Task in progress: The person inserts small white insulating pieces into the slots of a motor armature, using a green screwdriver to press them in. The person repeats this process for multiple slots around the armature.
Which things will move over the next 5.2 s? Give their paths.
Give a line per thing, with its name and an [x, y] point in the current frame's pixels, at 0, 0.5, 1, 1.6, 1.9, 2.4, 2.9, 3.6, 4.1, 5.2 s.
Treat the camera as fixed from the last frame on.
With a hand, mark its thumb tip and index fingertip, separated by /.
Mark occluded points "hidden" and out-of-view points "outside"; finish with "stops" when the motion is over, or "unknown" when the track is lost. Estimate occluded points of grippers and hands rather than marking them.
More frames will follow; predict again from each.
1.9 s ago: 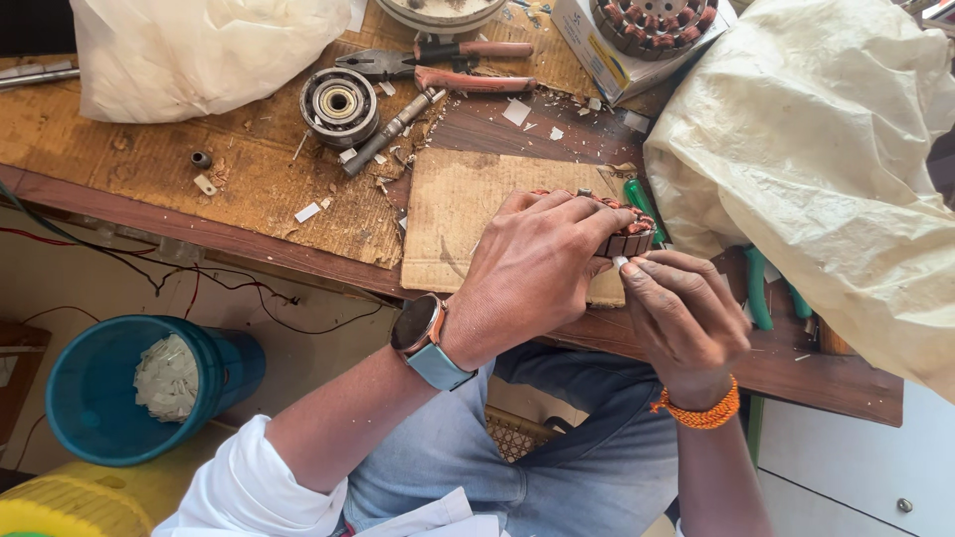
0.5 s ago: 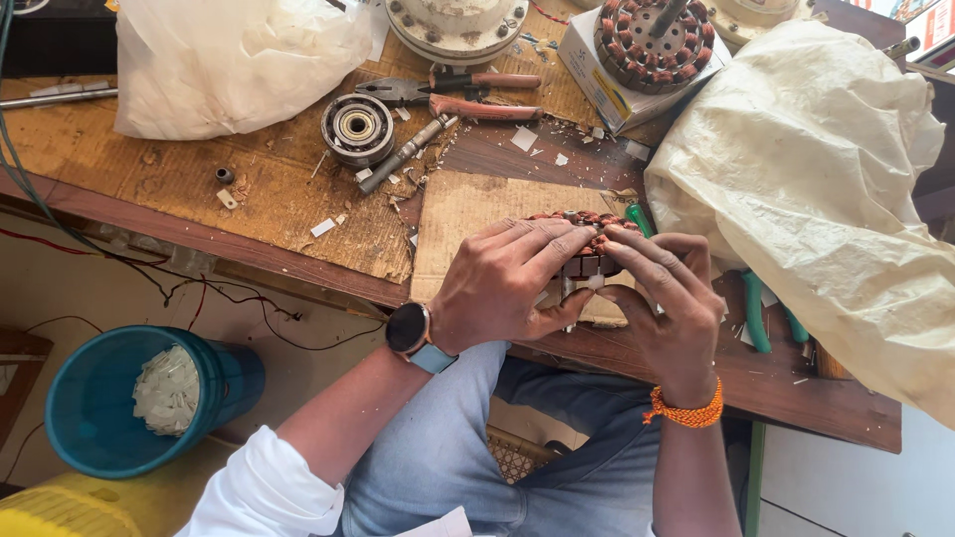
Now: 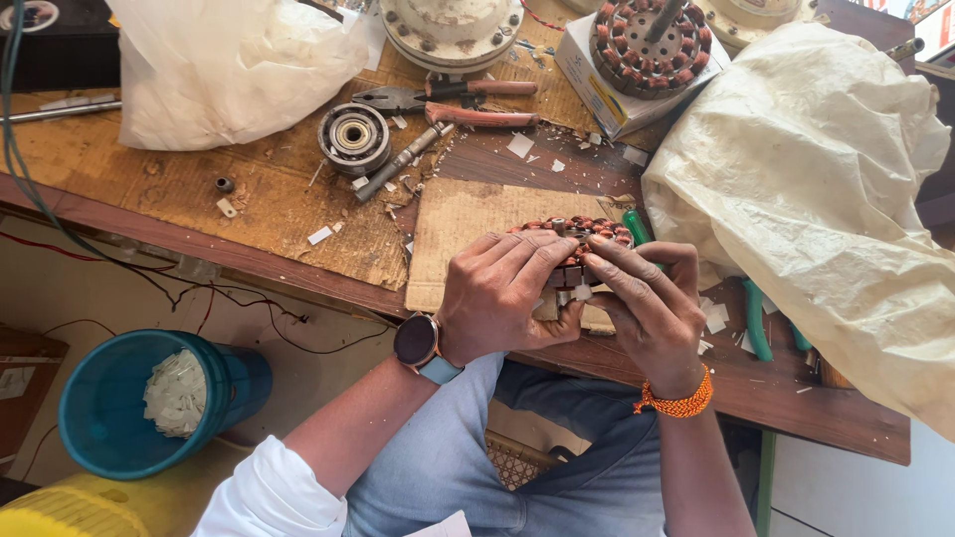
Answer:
green screwdriver: [637, 230] [637, 230] [637, 230] [637, 230] [637, 230] [637, 230] [637, 230] [637, 230] [637, 230] [749, 319]
left hand: [580, 294]/[568, 237] [580, 296]/[568, 237] [580, 291]/[570, 237] [572, 303]/[586, 250] [564, 304]/[578, 257] [571, 305]/[586, 265] [578, 311]/[587, 267] [562, 308]/[565, 265] [550, 284]/[551, 230] [589, 326]/[606, 258]
right hand: [580, 294]/[591, 254] [582, 294]/[591, 255] [587, 284]/[594, 252] [596, 284]/[606, 238] [582, 292]/[599, 246] [583, 297]/[608, 259] [584, 303]/[612, 266] [581, 298]/[611, 261] [660, 256]/[671, 227] [729, 324]/[770, 305]

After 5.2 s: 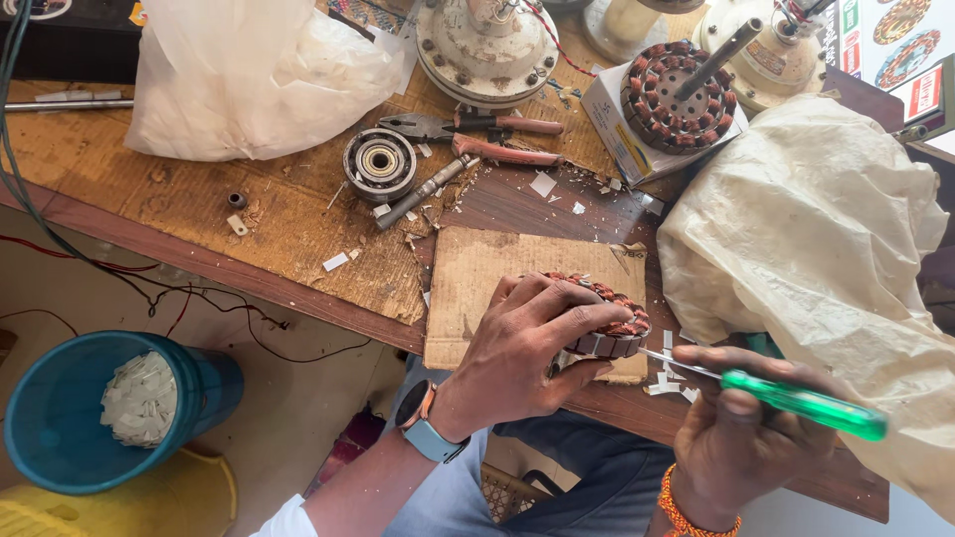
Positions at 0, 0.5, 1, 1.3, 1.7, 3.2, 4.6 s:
green screwdriver: [776, 394] [714, 405] [706, 375] [716, 377] [723, 355] [708, 416] [703, 419]
left hand: [601, 373]/[627, 311] [605, 373]/[634, 296] [606, 365]/[628, 318] [601, 372]/[630, 325] [606, 370]/[634, 326] [581, 317]/[609, 290] [599, 334]/[656, 295]
right hand: [741, 386]/[778, 368] [681, 386]/[741, 349] [673, 365]/[710, 320] [693, 374]/[724, 340] [697, 358]/[720, 317] [671, 392]/[692, 379] [673, 394]/[694, 376]

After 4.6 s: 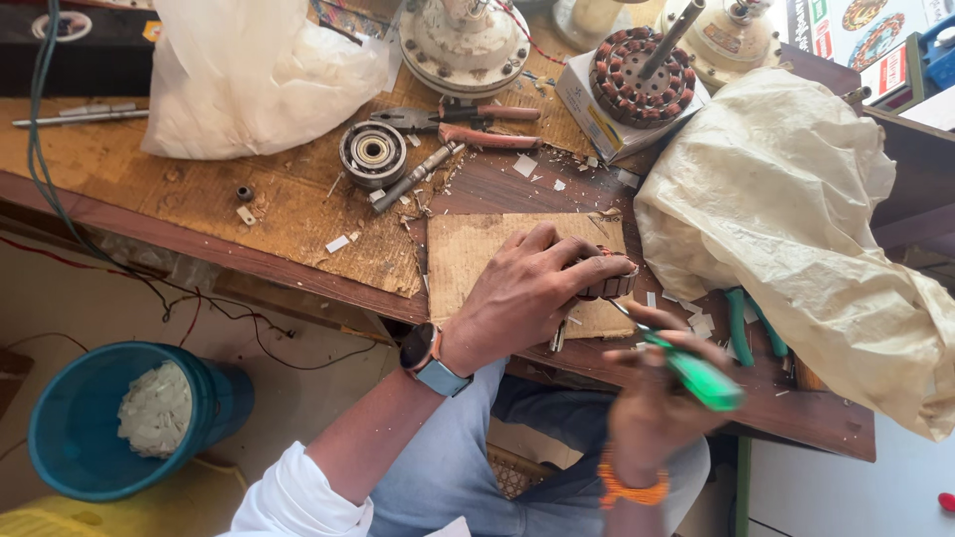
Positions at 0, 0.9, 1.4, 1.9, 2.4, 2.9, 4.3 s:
copper-wound motor armature: [579, 273] [571, 268] [560, 265] [560, 265] [560, 265] [560, 265] [576, 269]
green screwdriver: [683, 364] [582, 230] stops
small white insulating piece: hidden hidden [635, 413] [583, 398] [570, 386] [577, 392] [603, 307]
left hand: [585, 298]/[633, 255] [588, 329]/[602, 218] [601, 431]/[611, 392] [569, 407]/[574, 400] [565, 393]/[565, 376] [567, 393]/[572, 381] [583, 309]/[595, 259]
right hand: [654, 342]/[674, 327] [650, 304]/[653, 282] [638, 407]/[650, 403] [585, 402]/[587, 394] [577, 389]/[582, 383] [573, 406]/[584, 383] [618, 299]/[617, 307]

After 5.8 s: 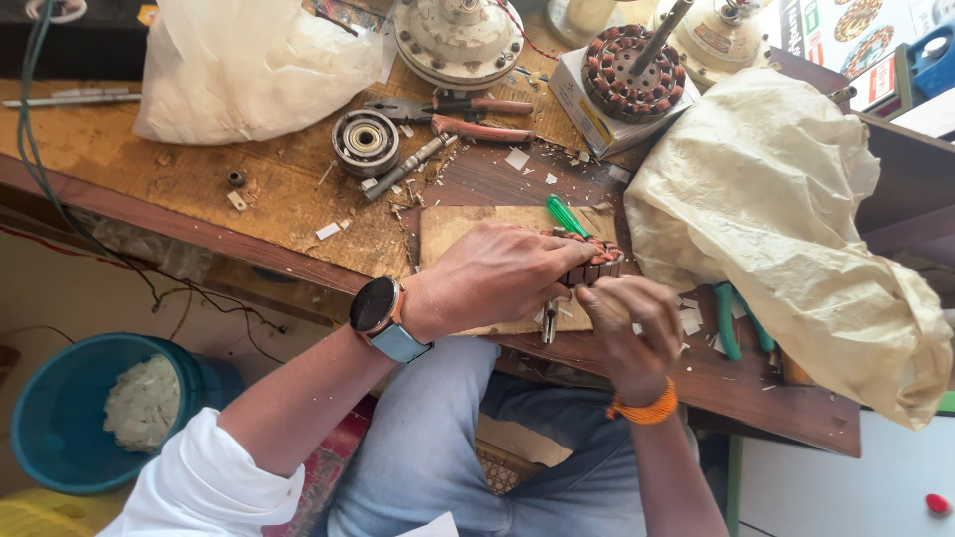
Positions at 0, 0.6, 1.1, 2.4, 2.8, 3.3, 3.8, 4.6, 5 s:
left hand: [562, 296]/[596, 242] [562, 313]/[588, 265] [565, 304]/[594, 247] [557, 303]/[569, 247] [567, 294]/[573, 248] [568, 289]/[566, 240] [562, 294]/[550, 253] [559, 289]/[556, 240] [561, 297]/[554, 258]
right hand: [579, 296]/[579, 287] [594, 306]/[589, 245] [580, 312]/[599, 241] [575, 290]/[582, 257] [587, 286]/[587, 253] [584, 286]/[594, 249] [576, 292]/[584, 259] [571, 285]/[594, 241] [577, 294]/[600, 257]

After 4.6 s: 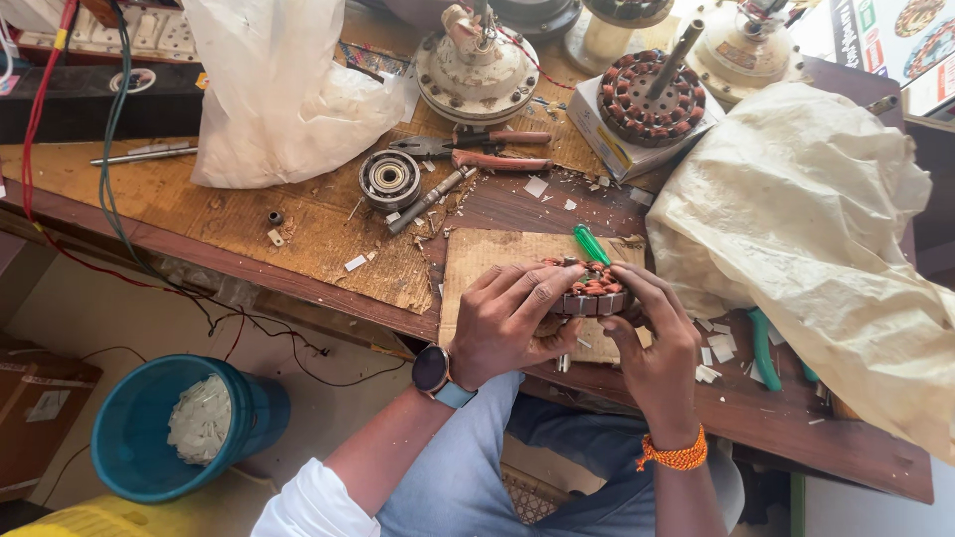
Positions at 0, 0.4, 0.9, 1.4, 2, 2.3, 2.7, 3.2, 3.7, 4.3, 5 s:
copper-wound motor armature: [579, 289] [571, 280] [589, 288] [605, 284] [585, 278] [563, 278] [540, 283] [540, 283] [540, 283] [540, 283] [545, 269]
small white insulating piece: hidden hidden hidden [708, 381] [740, 384] [673, 390] [583, 399] [598, 392] [613, 399] [635, 392] [749, 399]
left hand: [582, 317]/[575, 268] [583, 324]/[574, 285] [562, 331]/[578, 283] [590, 345]/[614, 261] [573, 351]/[579, 304] [551, 351]/[557, 308] [579, 407]/[584, 388] [581, 398]/[588, 395] [585, 411]/[603, 393] [564, 389]/[573, 359] [567, 296]/[606, 240]
right hand: [594, 312]/[618, 266] [602, 320]/[625, 282] [765, 379]/[766, 364] [721, 386]/[730, 374] [741, 391]/[756, 375] [682, 396]/[688, 380] [594, 404]/[600, 399] [602, 387]/[606, 389] [612, 406]/[638, 363] [647, 404]/[645, 384] [739, 408]/[747, 393]

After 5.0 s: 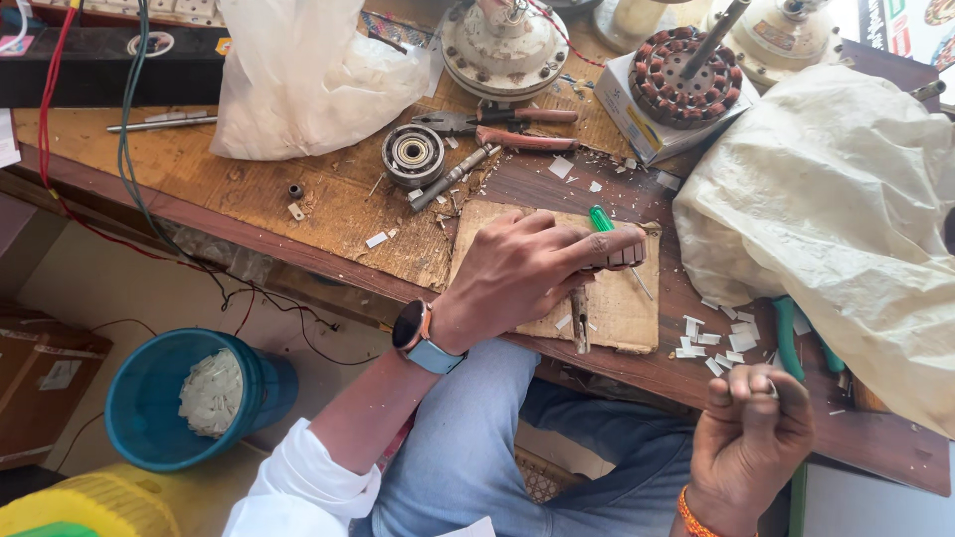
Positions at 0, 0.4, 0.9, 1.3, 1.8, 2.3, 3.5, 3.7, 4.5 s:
copper-wound motor armature: [585, 248] [582, 238] [576, 224] [571, 221] [585, 231] [588, 230] [589, 229] [585, 229] [594, 238]
small white insulating piece: [771, 389] [659, 319] [626, 296] [603, 279] [644, 248] [641, 245] [637, 239] [637, 240] [629, 259]
left hand: [591, 280]/[639, 223] [587, 272]/[619, 188] [599, 260]/[604, 159] [602, 258]/[609, 161] [624, 249]/[625, 212] [624, 255]/[622, 211] [631, 257]/[630, 213] [634, 256]/[635, 211] [619, 264]/[631, 222]
right hand: [761, 398]/[770, 383] [660, 306]/[670, 313] [602, 282]/[604, 286] [605, 272]/[612, 273] [653, 245]/[661, 239] [650, 248]/[662, 241] [649, 245]/[656, 235] [647, 249]/[658, 233] [639, 268]/[648, 254]

